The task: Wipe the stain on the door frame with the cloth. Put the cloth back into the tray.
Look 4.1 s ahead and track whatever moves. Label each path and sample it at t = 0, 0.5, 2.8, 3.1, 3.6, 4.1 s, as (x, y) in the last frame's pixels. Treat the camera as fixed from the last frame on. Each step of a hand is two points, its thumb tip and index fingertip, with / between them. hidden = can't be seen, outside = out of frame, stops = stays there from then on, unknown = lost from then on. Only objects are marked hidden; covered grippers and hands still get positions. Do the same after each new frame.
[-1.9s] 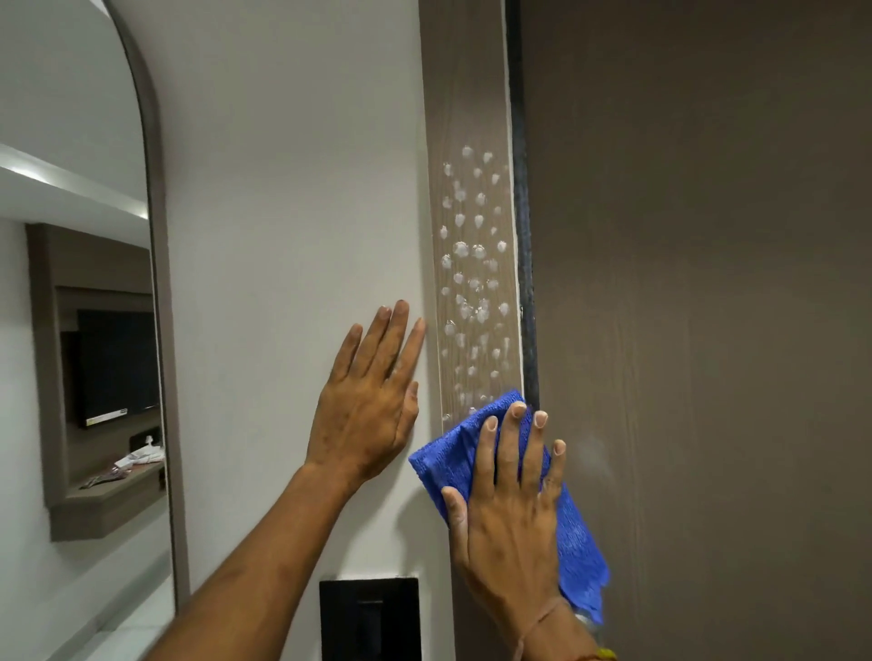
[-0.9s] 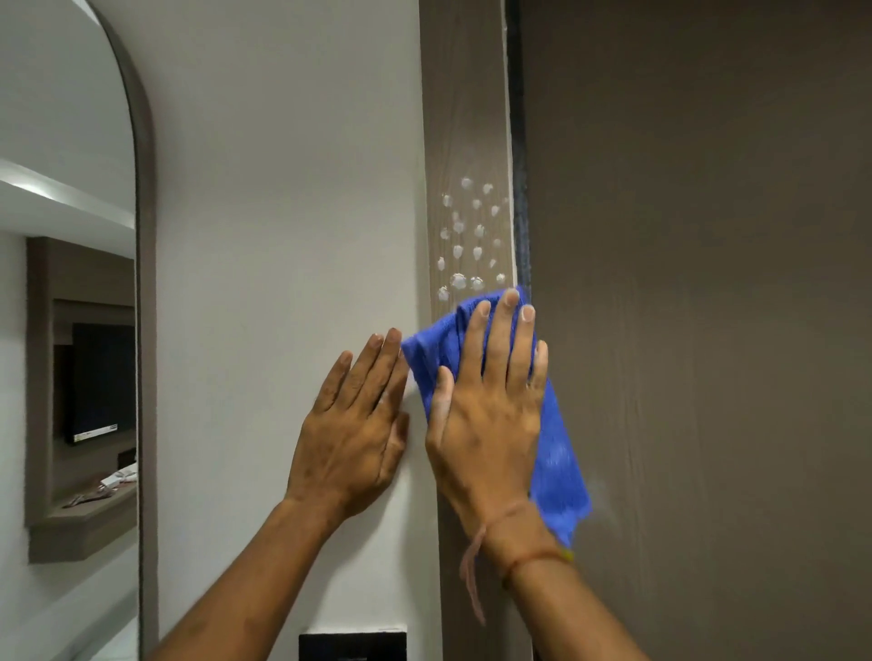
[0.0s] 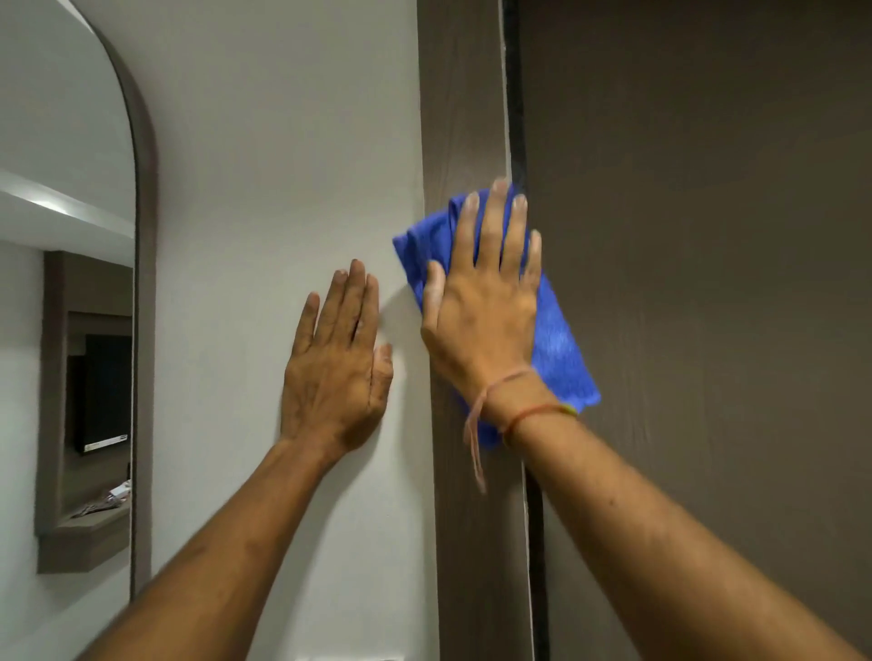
blue cloth: (497, 313) (503, 365) outside hidden hidden hidden
left hand: (384, 344)/(367, 277) (381, 347)/(366, 280) outside unknown
right hand: (438, 266)/(481, 201) (429, 320)/(487, 251) outside/(776, 592) unknown

